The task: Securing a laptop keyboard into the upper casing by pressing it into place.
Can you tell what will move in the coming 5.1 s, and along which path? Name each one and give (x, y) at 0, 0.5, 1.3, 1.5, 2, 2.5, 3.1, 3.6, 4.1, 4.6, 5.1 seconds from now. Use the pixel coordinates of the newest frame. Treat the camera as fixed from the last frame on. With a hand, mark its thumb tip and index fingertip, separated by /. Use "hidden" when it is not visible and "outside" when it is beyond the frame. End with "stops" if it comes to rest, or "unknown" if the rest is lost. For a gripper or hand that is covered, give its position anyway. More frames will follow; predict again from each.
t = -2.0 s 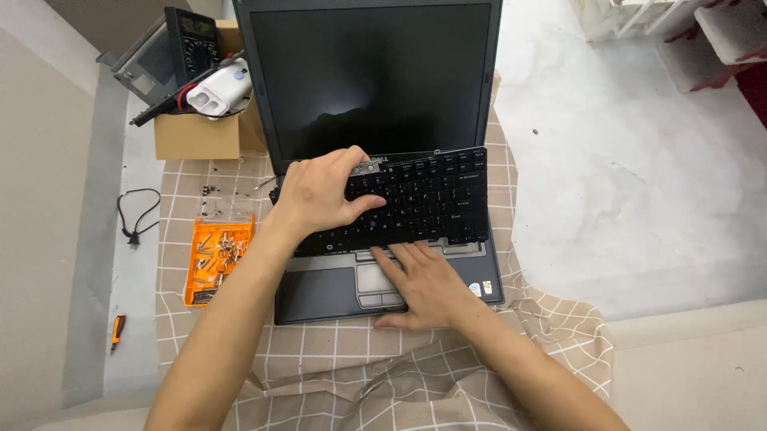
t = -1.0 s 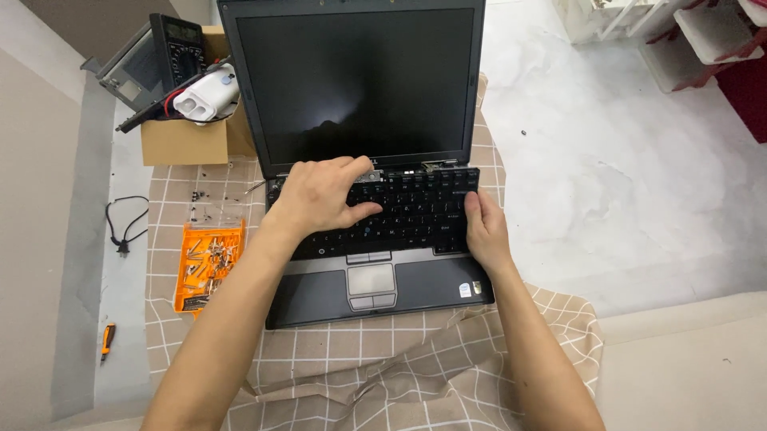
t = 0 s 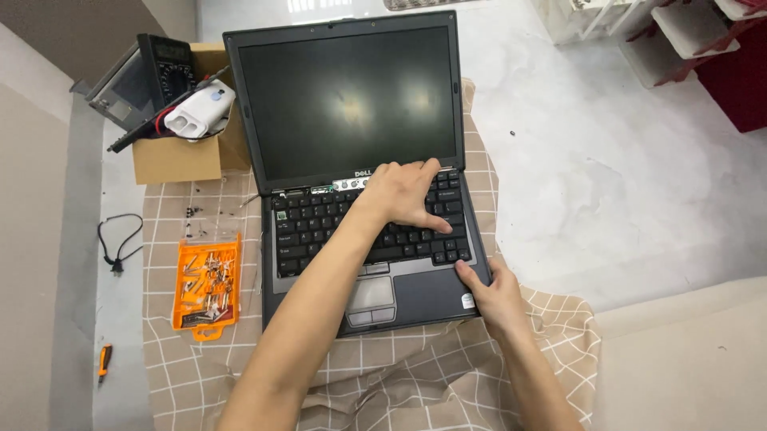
left hand: (446, 236)/(427, 181) (459, 221)/(423, 193) (452, 212)/(421, 191) (422, 195)/(418, 181) (336, 267)/(339, 198) (351, 262)/(349, 183) (395, 246)/(389, 170) (396, 249)/(380, 196) (410, 235)/(374, 204) (367, 263)/(379, 198) (370, 267)/(375, 204)
right hand: (452, 255)/(463, 267) (456, 259)/(463, 272) (453, 267)/(482, 243) (394, 328)/(405, 230) (357, 339)/(357, 321) (353, 332)/(385, 334) (368, 312)/(385, 332) (359, 333)/(379, 329) (357, 335)/(376, 316) (365, 341)/(373, 297) (367, 349)/(354, 258)

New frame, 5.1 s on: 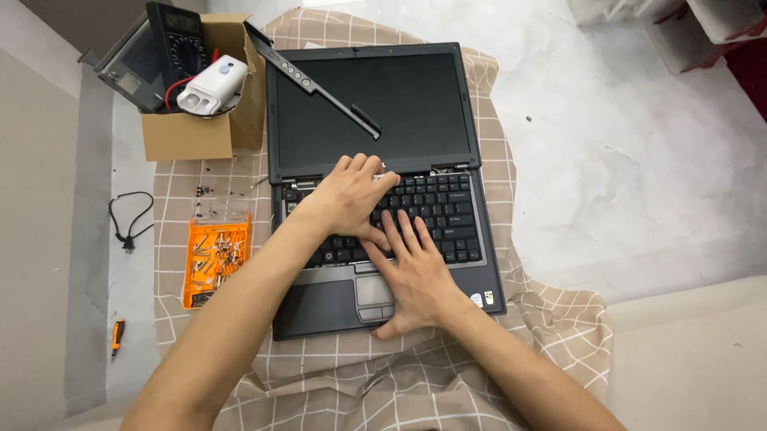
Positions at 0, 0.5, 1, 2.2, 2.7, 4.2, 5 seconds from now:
long gray plastic hinge cover strip: (315, 87) (315, 87) (315, 87) (312, 84) (301, 125) (162, 105) (162, 105)
left hand: (380, 252)/(387, 187) (358, 210)/(355, 173) (334, 212)/(309, 190) (342, 105)/(347, 102) (342, 116)/(322, 104) (294, 168)/(269, 138) (306, 193)/(270, 152)
right hand: (375, 335)/(364, 242) (373, 298)/(363, 244) (370, 250)/(375, 186) (360, 215)/(371, 177) (361, 215)/(367, 181) (465, 90)/(463, 113) (452, 163)/(468, 134)

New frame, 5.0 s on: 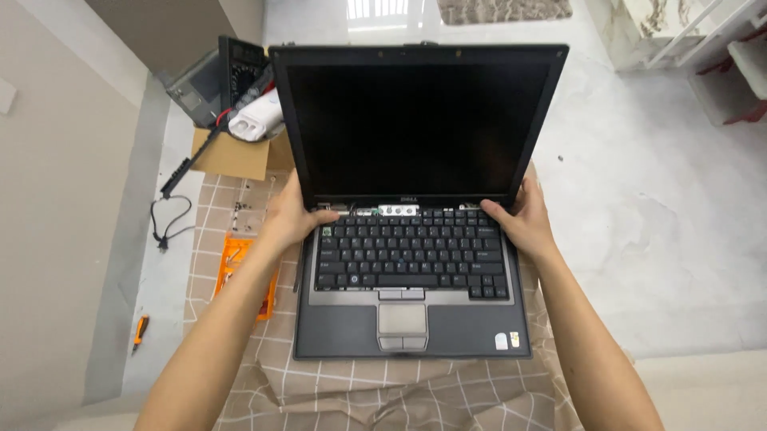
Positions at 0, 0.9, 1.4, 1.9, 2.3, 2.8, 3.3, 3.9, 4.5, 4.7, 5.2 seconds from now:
black laptop keyboard: (410, 251) (410, 251) (409, 250) (406, 248) (408, 249) (410, 247) (411, 249) (396, 219) (407, 252) stops
left hand: (341, 215)/(311, 174) (341, 238)/(312, 216) (355, 281)/(366, 204) (405, 247)/(361, 213) (421, 269)/(405, 205) (421, 276)/(424, 205) (447, 261)/(429, 204) (419, 219)/(392, 185) (428, 272)/(430, 210) (434, 269)/(424, 208) (458, 250)/(432, 213)
right hand: (484, 199)/(503, 173) (359, 337)/(375, 275) (369, 336)/(358, 335) (351, 360)/(371, 366) (431, 337)/(419, 325) (429, 339)/(441, 350) (432, 357)/(437, 339) (439, 366)/(431, 298) (431, 365)/(452, 325) (432, 354)/(453, 341) (532, 159)/(518, 157)

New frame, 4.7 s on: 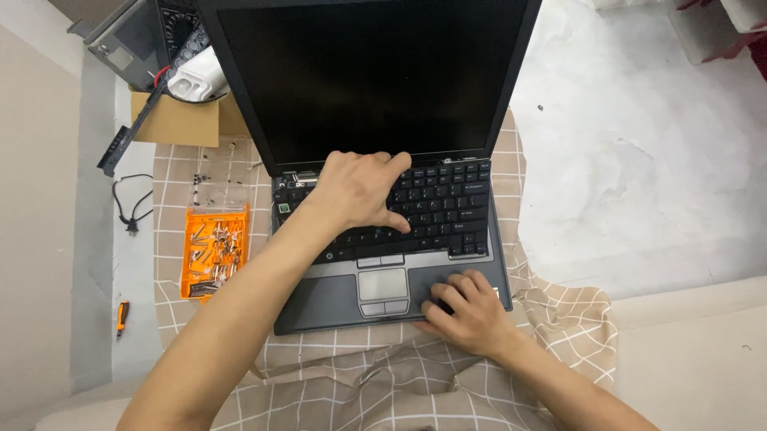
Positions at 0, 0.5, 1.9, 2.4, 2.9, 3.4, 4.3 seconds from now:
black laptop keyboard: (382, 214) (385, 214) (382, 220) (391, 219) (390, 224) (389, 239) (386, 223)
left hand: (409, 234)/(394, 170) (432, 212)/(403, 175) (424, 238)/(428, 165) (441, 231)/(433, 167) (444, 237)/(437, 171) (411, 259)/(430, 197) (410, 245)/(422, 180)
right hand: (411, 321)/(432, 306) (507, 108)/(492, 107) (483, 153)/(471, 164) (493, 157)/(484, 169) (498, 164)/(479, 169) (470, 167)/(471, 178) (464, 175)/(468, 175)

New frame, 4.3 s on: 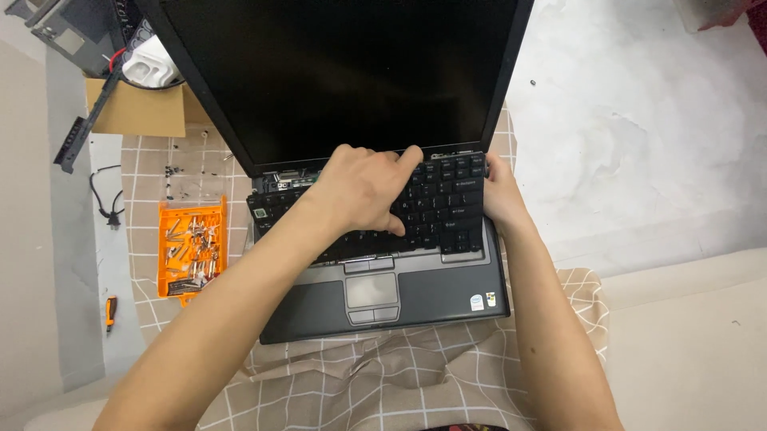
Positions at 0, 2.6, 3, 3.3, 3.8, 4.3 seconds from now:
black laptop keyboard: (370, 213) (367, 229) (367, 229) (366, 225) (372, 224) (373, 223)
dark gray Dell laptop: (369, 160) (356, 175) (357, 174) stops
right hand: (453, 159)/(457, 158) (432, 170)/(447, 172) (437, 173)/(446, 171) (441, 171)/(448, 172) (442, 171)/(447, 170) (444, 159)/(447, 176)

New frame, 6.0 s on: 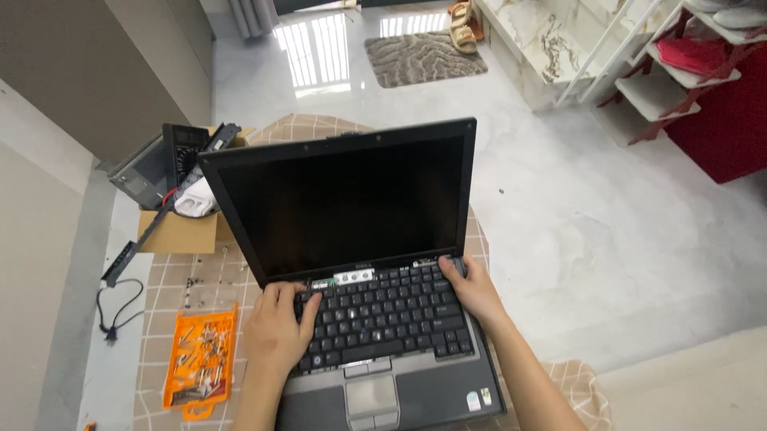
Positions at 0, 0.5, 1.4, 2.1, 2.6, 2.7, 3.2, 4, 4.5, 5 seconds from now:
black laptop keyboard: (372, 320) (373, 323) (376, 314) (370, 289) (377, 322) (379, 319) (371, 317) stops
left hand: (316, 298)/(302, 292) (315, 301)/(301, 293) (313, 291)/(296, 289) (274, 291)/(266, 299) (309, 321)/(285, 299) (319, 319)/(294, 286) (404, 343)/(401, 271) (397, 336)/(405, 269) (348, 358)/(351, 276) (351, 353)/(345, 276)
right hand: (440, 257)/(437, 263) (441, 258)/(436, 263) (447, 245)/(452, 261) (451, 296)/(463, 267) (452, 320)/(456, 304) (457, 322)/(459, 306) outside/(406, 362) outside/(384, 343) outside/(369, 359) (373, 400)/(355, 390)

